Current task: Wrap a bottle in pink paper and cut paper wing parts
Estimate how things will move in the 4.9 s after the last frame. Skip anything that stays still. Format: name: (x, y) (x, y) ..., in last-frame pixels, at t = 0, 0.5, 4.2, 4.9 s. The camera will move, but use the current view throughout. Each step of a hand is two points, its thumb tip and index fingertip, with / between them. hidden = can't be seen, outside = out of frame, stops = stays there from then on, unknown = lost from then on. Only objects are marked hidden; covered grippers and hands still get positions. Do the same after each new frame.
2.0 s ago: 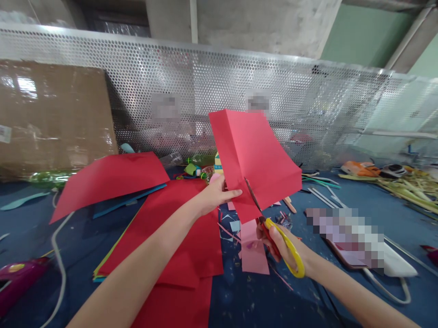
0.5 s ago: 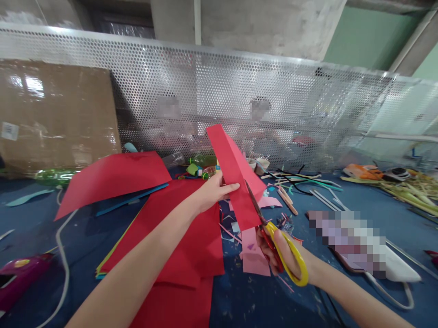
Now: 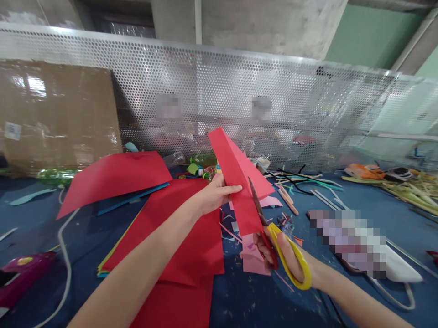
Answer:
red paper sheet: (249, 175) (254, 173) (259, 167) (258, 180)
yellow and red scissors: (274, 239) (277, 243) (277, 248) (277, 248)
left hand: (246, 188)/(242, 175) (246, 195)/(246, 182) (245, 173)/(241, 172) (244, 173)/(241, 173)
right hand: (271, 232)/(258, 250) (277, 236)/(266, 255) (278, 249)/(266, 266) (280, 249)/(247, 248)

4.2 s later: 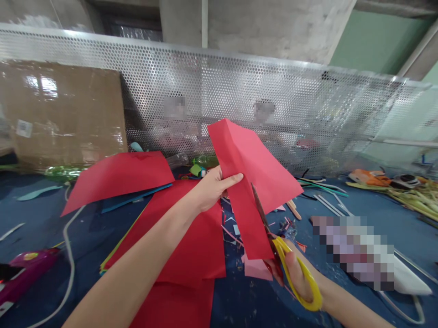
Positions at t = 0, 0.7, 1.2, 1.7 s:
red paper sheet: (264, 170) (262, 183) (256, 184) (254, 184)
right hand: (282, 253)/(268, 271) (284, 253)/(249, 251) unknown

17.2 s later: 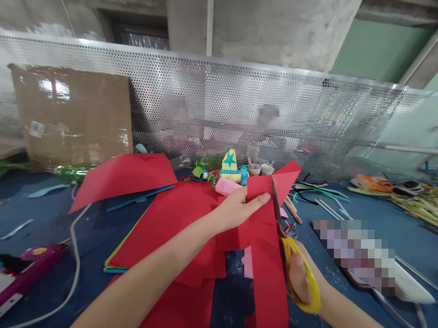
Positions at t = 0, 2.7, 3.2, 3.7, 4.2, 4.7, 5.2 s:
red paper sheet: (236, 231) (178, 214) (191, 197) stops
long red paper strip: (267, 251) (200, 211) (215, 211) (236, 284) (247, 303) (251, 306) (252, 306)
yellow and red scissors: (288, 248) (292, 212) (283, 208) (275, 205) (275, 201) stops
white and green pen: hidden (276, 250) (276, 250) (276, 250) (276, 250) (270, 243) (278, 231)
light blue paper scrap: hidden hidden hidden hidden hidden (282, 242) (294, 231)
left hand: (271, 195)/(272, 200) (181, 189)/(177, 192) (231, 179)/(230, 188) (253, 229)/(251, 229) (250, 261)/(259, 246) (260, 276)/(262, 253) (257, 267)/(258, 250)
right hand: (287, 254)/(257, 241) (288, 212)/(297, 218) unknown

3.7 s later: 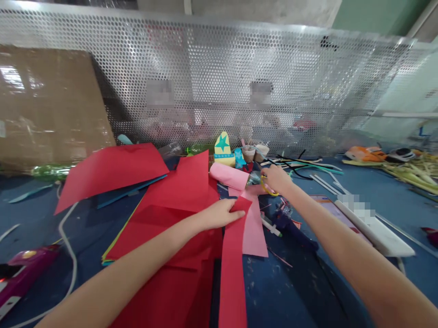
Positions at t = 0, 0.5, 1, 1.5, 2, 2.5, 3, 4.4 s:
long red paper strip: (233, 262) (244, 277) (248, 279) (249, 279) (261, 273) (263, 275) stops
white and green pen: (271, 228) (271, 228) (265, 222) (272, 210) (272, 204) (267, 208) (268, 212) (277, 196)
light blue paper scrap: hidden hidden (276, 219) (287, 208) (284, 203) (276, 207) (272, 195) (263, 218)
left hand: (247, 211)/(246, 210) (245, 240)/(254, 225) (256, 252)/(257, 231) (253, 245)/(254, 228) (257, 269)/(256, 237) (260, 275)/(267, 249) (265, 289)/(263, 252) (267, 299)/(265, 265)
right hand: (260, 181)/(261, 175) (252, 171)/(254, 166) (275, 231)/(276, 227) (281, 218)/(288, 223) (278, 209)/(287, 216) (273, 212)/(281, 222) (279, 198)/(269, 188) (272, 200)/(265, 195)

